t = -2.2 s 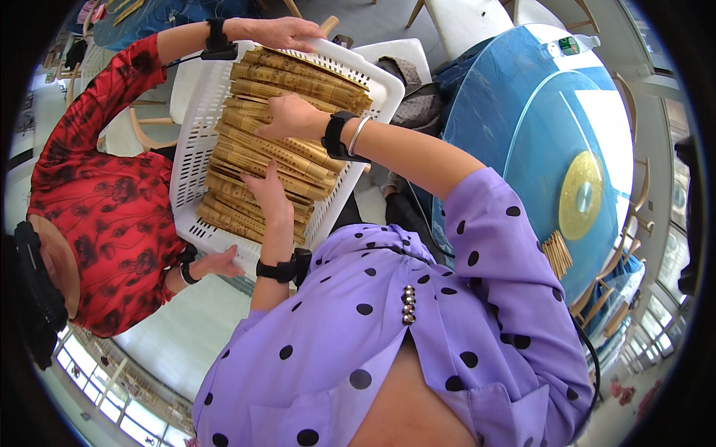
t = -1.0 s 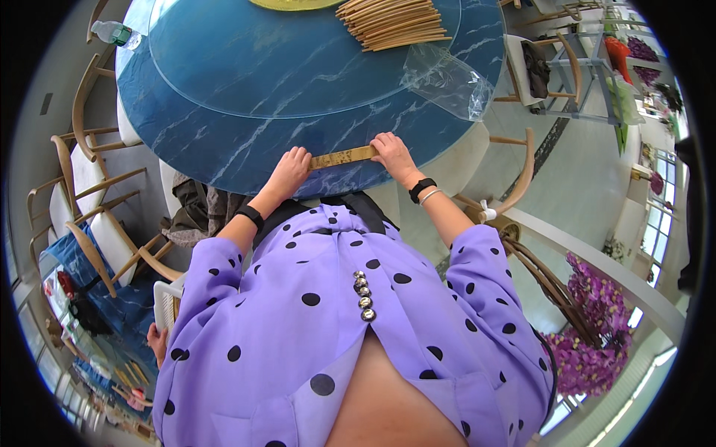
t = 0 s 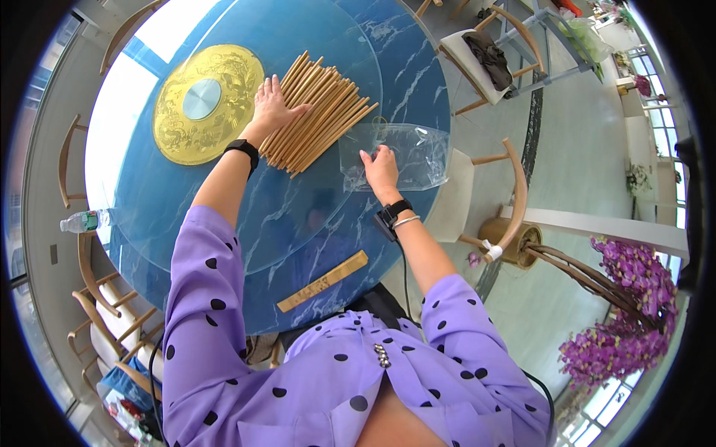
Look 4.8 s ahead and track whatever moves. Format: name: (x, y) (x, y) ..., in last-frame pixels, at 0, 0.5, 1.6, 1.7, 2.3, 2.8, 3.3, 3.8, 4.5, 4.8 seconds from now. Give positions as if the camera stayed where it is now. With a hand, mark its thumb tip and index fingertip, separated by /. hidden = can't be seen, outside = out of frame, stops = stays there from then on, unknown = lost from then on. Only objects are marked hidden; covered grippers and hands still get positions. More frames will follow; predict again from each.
round glass turntable: (224, 112) (221, 127) (226, 173) (229, 172) (265, 213) stops
left hand: (309, 105)/(272, 76) (306, 117)/(274, 88) (219, 210)/(191, 189) (217, 210)/(190, 190) (327, 301)/(310, 279) (317, 299)/(297, 287) (317, 287)/(302, 277) stops
right hand: (361, 151)/(376, 147) (352, 169)/(358, 180) (316, 208)/(320, 213) (315, 207)/(317, 212) (314, 233)/(311, 222) (272, 199)/(252, 161) (260, 169)/(254, 119) (265, 193)/(255, 146) (286, 212)/(282, 204) (288, 218)/(285, 213)

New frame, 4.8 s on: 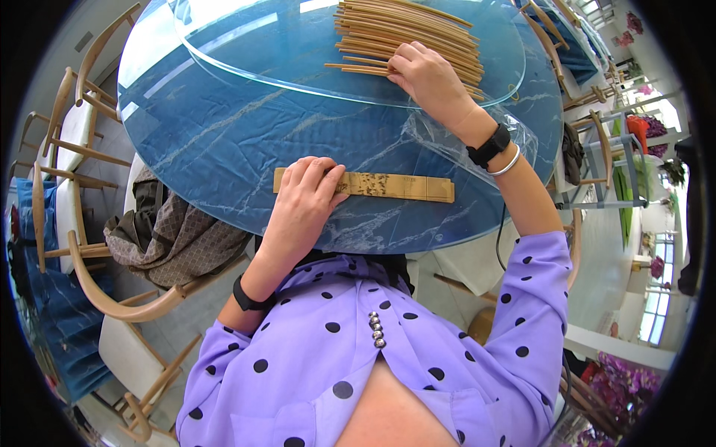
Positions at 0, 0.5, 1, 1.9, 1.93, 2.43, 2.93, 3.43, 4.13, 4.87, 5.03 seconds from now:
stack of gold paper chopstick sleeves: (365, 184) (366, 182) (365, 180) (365, 180) (365, 180) (365, 180) (373, 181) (368, 180) (382, 186) stops
pair of wooden chopsticks: (397, 74) (408, 75) (399, 205) (425, 234) (427, 233) (408, 258) (463, 237) (481, 214) (469, 208) (454, 231) (452, 232)
left hand: (343, 195)/(342, 168) (344, 197)/(341, 164) (247, 163)/(327, 118) (371, 222)/(350, 221) (365, 222)/(343, 224) (345, 246)/(326, 262) (380, 211)/(375, 177) (353, 193)/(354, 165) (365, 201)/(372, 170) (414, 257)/(408, 212) (412, 260)/(406, 216)
right hand: (391, 76)/(395, 67) (410, 79)/(406, 70) (368, 215)/(362, 195) (368, 237)/(377, 222) (366, 239)/(376, 223) (364, 271)/(378, 253) (432, 232)/(446, 230) (450, 203)/(463, 196) (445, 197)/(441, 194) (427, 234)/(417, 234) (421, 238)/(414, 240)

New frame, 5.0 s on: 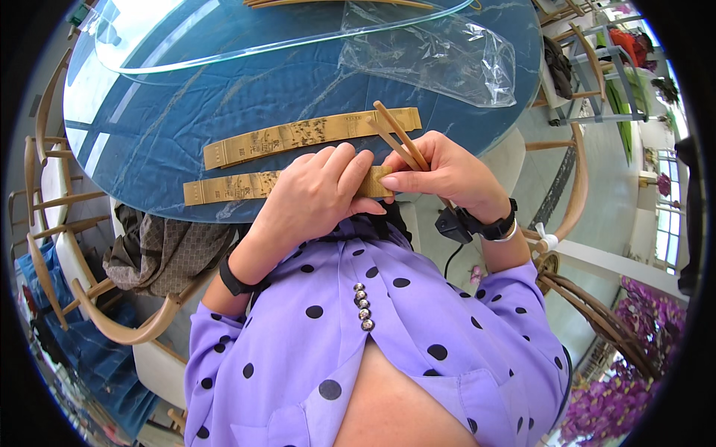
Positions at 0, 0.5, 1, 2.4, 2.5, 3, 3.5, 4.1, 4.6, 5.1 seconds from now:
gold paper chopstick sleeve: (272, 186) (273, 183) (278, 180) (260, 171) (260, 170) (277, 114) (236, 115) (230, 127) (154, 174) (162, 165)
pair of wooden chopsticks: (423, 168) (421, 168) (420, 168) (446, 159) (446, 159) (436, 151) (384, 164) (375, 170) (328, 156) (322, 157)
left hand: (384, 209)/(365, 160) (374, 203)/(368, 160) (371, 192)/(368, 170) (357, 174)/(349, 142) (358, 175)/(351, 144) (313, 178)/(315, 162) (278, 136)/(303, 160) (285, 136)/(315, 145) (179, 164)/(216, 151) (187, 157)/(222, 143)
right hand: (385, 182)/(380, 186) (381, 184)/(376, 181) (381, 187)/(384, 183) (394, 170)/(431, 158) (393, 172)/(424, 154) (378, 152)/(408, 139) (326, 163)/(355, 144) (316, 168)/(340, 145) (456, 132)/(423, 147) (425, 151)/(431, 164)

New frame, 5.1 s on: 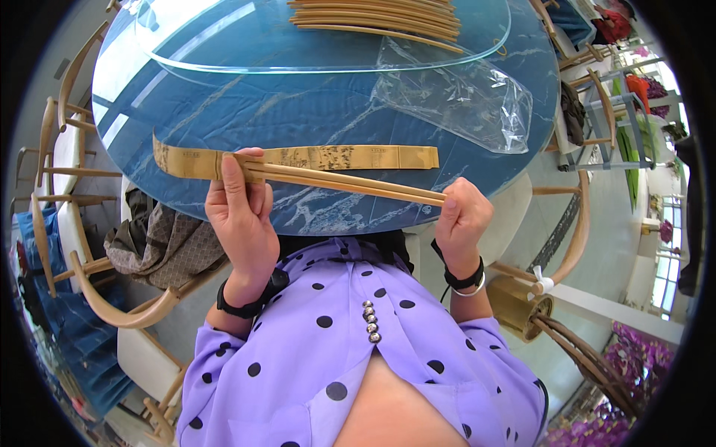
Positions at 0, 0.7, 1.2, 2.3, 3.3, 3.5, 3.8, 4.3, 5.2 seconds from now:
gold paper chopstick sleeve: (196, 163) (207, 135) (236, 130) (252, 141) (259, 148) (256, 147) (257, 147) (263, 141) (268, 147)
pair of wooden chopsticks: (345, 182) (358, 183) (369, 179) (365, 182) (354, 184) (355, 184) (350, 183) (340, 168) (330, 166)
left hand: (222, 160)/(257, 154) (247, 146)/(290, 143) (288, 144)/(326, 149) (277, 147)/(305, 160) (277, 152)/(312, 155) (262, 148)/(303, 151) (263, 148)/(306, 152) (278, 143)/(318, 149) (283, 148)/(322, 156)
right hand: (440, 189)/(444, 202) (425, 234)/(441, 210) (450, 215)/(455, 218) (443, 216)/(450, 219) (433, 213)/(440, 219) (431, 214)/(440, 218) (427, 211)/(436, 216) (431, 208)/(436, 211) (423, 207)/(428, 210)

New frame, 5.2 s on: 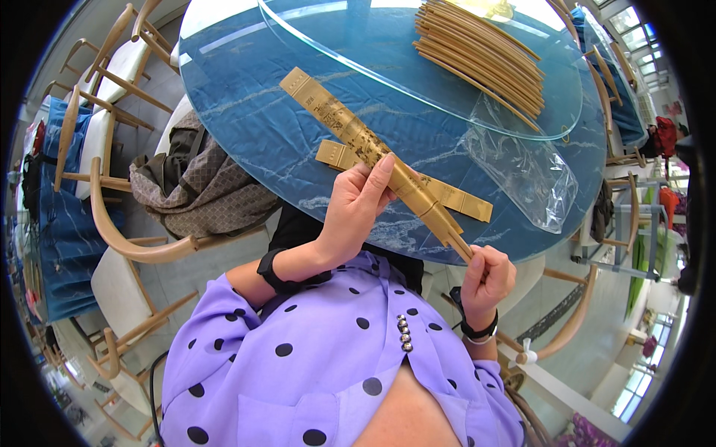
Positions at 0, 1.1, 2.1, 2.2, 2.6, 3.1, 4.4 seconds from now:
gold paper chopstick sleeve: (369, 149) (371, 147) (381, 137) (377, 139) (344, 134) (335, 130) (360, 136)
pair of wooden chopsticks: (407, 187) (402, 186) (399, 167) (395, 167) (372, 171) (360, 163) (369, 155)
left hand: (385, 156)/(411, 176) (379, 153)/(404, 172) (396, 165)/(405, 183) (393, 166)/(404, 182) (347, 133)/(375, 154) (337, 126)/(361, 147) (362, 136)/(379, 154)
right hand: (473, 249)/(475, 253) (463, 243)/(468, 223) (463, 242)/(467, 223) (461, 241)/(466, 221) (430, 243)/(436, 226) (415, 254)/(431, 239) (405, 256)/(413, 246)

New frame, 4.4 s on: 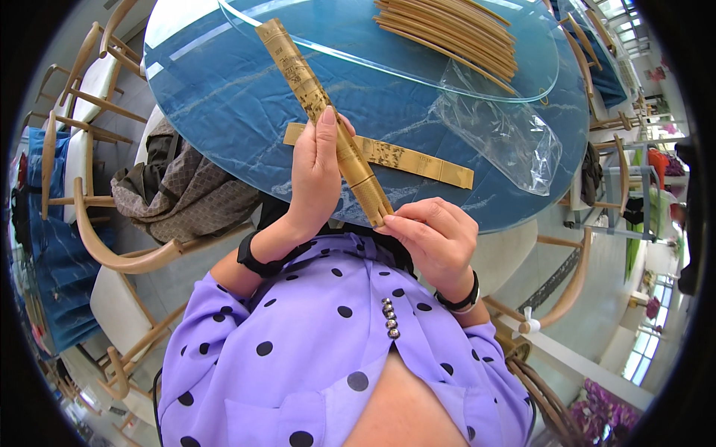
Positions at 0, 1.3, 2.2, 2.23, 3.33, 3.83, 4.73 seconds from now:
gold paper chopstick sleeve: (321, 112) (358, 106) outside outside outside stops
pair of wooden chopsticks: (330, 129) (360, 111) outside outside outside stops
pair of wooden chopsticks: hidden hidden (461, 52) (461, 52) (444, 54) (476, 59) (451, 226)
left hand: (326, 114)/(347, 130) (359, 107)/(372, 132) outside outside (341, 199)/(341, 183) (347, 184)/(333, 146) (392, 180)/(404, 141)
right hand: (385, 232)/(391, 219) (387, 218)/(400, 214) (440, 202)/(454, 204) (443, 202)/(456, 205) (432, 55)/(441, 51) (464, 68)/(460, 58) (415, 223)/(433, 221)

